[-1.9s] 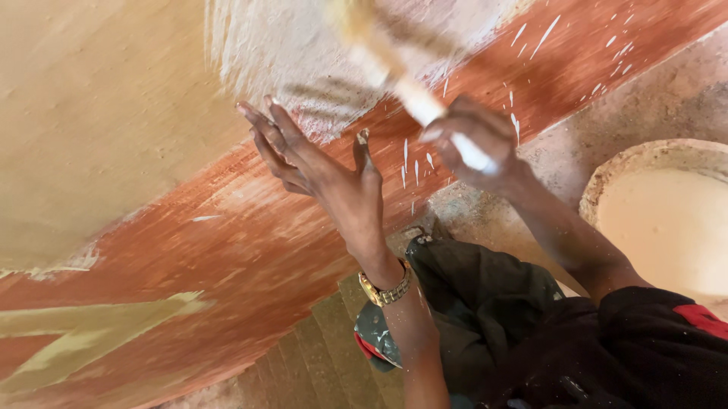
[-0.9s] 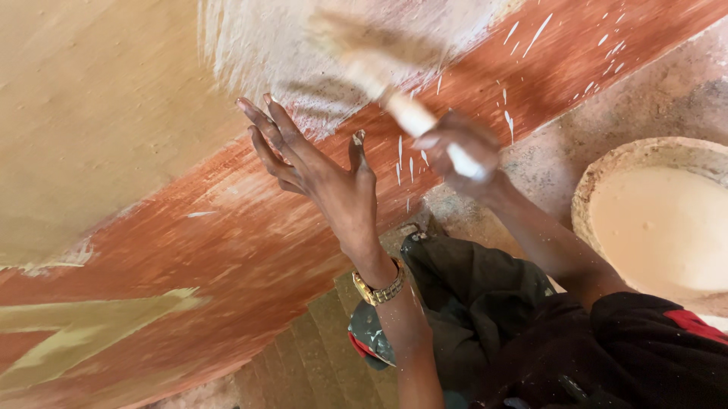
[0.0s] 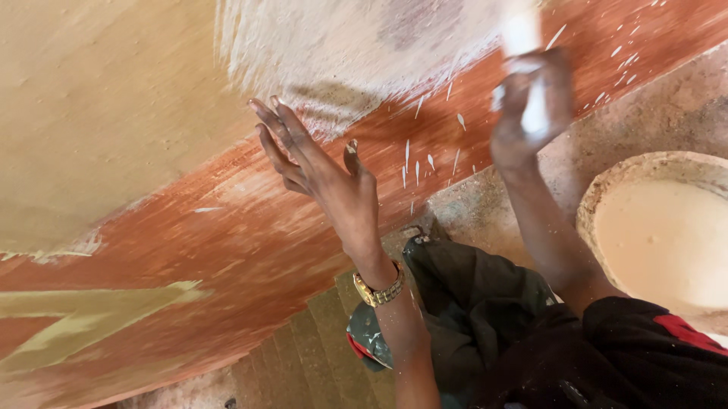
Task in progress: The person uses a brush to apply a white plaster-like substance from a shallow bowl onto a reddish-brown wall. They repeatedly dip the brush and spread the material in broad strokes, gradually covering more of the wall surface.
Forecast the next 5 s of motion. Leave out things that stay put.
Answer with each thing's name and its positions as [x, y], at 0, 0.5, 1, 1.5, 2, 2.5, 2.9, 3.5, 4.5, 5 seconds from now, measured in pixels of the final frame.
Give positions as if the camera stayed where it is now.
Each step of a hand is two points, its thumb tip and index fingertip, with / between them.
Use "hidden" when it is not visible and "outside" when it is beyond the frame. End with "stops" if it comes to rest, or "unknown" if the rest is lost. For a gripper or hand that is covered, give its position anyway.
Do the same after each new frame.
white-handled paintbrush: [520, 28] [386, 131] [436, 67] [529, 28] [394, 124] [440, 58] [499, 54] [436, 100] [581, 33] [426, 98]
left hand: [346, 148]/[280, 107] [355, 140]/[285, 95] [355, 142]/[297, 95] [350, 148]/[293, 98] [345, 143]/[272, 106] [373, 143]/[308, 91] [369, 143]/[301, 93] [386, 136]/[319, 82] [381, 137]/[325, 79] [378, 132]/[306, 86]
right hand: [520, 78]/[510, 69] [425, 166]/[420, 160] [443, 109]/[441, 101] [529, 74]/[522, 70] [428, 165]/[425, 159] [448, 111]/[444, 106] [519, 101]/[506, 100] [480, 145]/[469, 141] [574, 82]/[564, 71] [460, 148]/[455, 145]

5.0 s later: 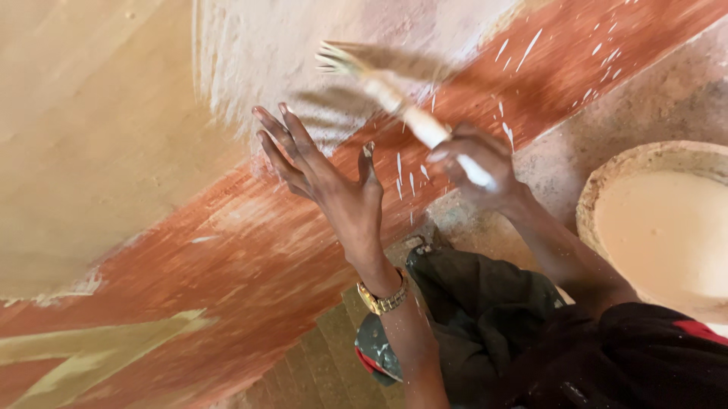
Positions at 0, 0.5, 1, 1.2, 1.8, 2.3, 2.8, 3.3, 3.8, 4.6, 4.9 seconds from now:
white-handled paintbrush: [407, 114] [447, 83] [532, 48] [450, 94] [532, 46] [443, 90] [410, 106] [543, 35] [386, 137] [377, 151] [537, 30]
left hand: [364, 151]/[285, 114] [367, 152]/[285, 111] [369, 154]/[289, 112] [367, 155]/[287, 112] [368, 153]/[290, 111] [367, 154]/[289, 115] [362, 155]/[280, 118] [370, 151]/[288, 115] [365, 151]/[275, 123] [367, 147]/[271, 126] [382, 148]/[287, 117]
right hand: [446, 159]/[440, 158] [470, 132]/[462, 130] [536, 94]/[527, 86] [477, 146]/[465, 142] [538, 102]/[529, 92] [474, 131]/[462, 127] [439, 149]/[430, 143] [556, 86]/[543, 72] [433, 176]/[426, 173] [418, 191]/[414, 182] [540, 82]/[527, 76]

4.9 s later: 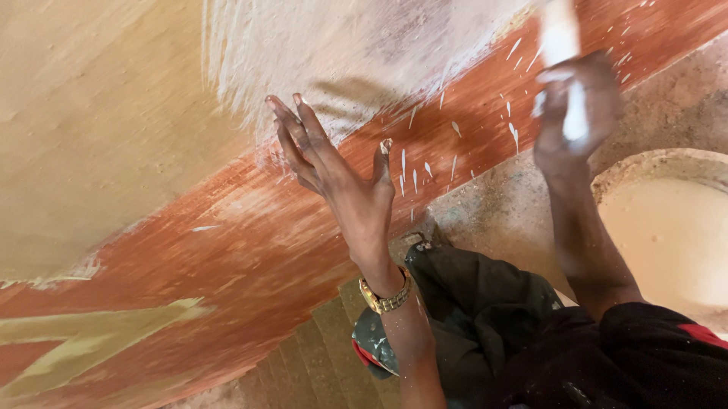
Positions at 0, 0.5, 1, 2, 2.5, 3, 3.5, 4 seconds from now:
white-handled paintbrush: [557, 28] [387, 145] [488, 60] [389, 151] [542, 32] [480, 68] [438, 103] [543, 41]
left hand: [391, 143]/[298, 107] [364, 150]/[286, 114] [393, 128]/[298, 107] [387, 136]/[295, 106] [383, 137]/[289, 107] [366, 143]/[321, 107] [372, 140]/[377, 132] [392, 142]/[348, 110]
right hand: [557, 83]/[544, 76] [429, 185]/[425, 176] [501, 112]/[497, 103] [439, 190]/[432, 185] [540, 91]/[531, 82] [505, 122]/[494, 110] [473, 157]/[465, 151] [545, 104]/[536, 91]

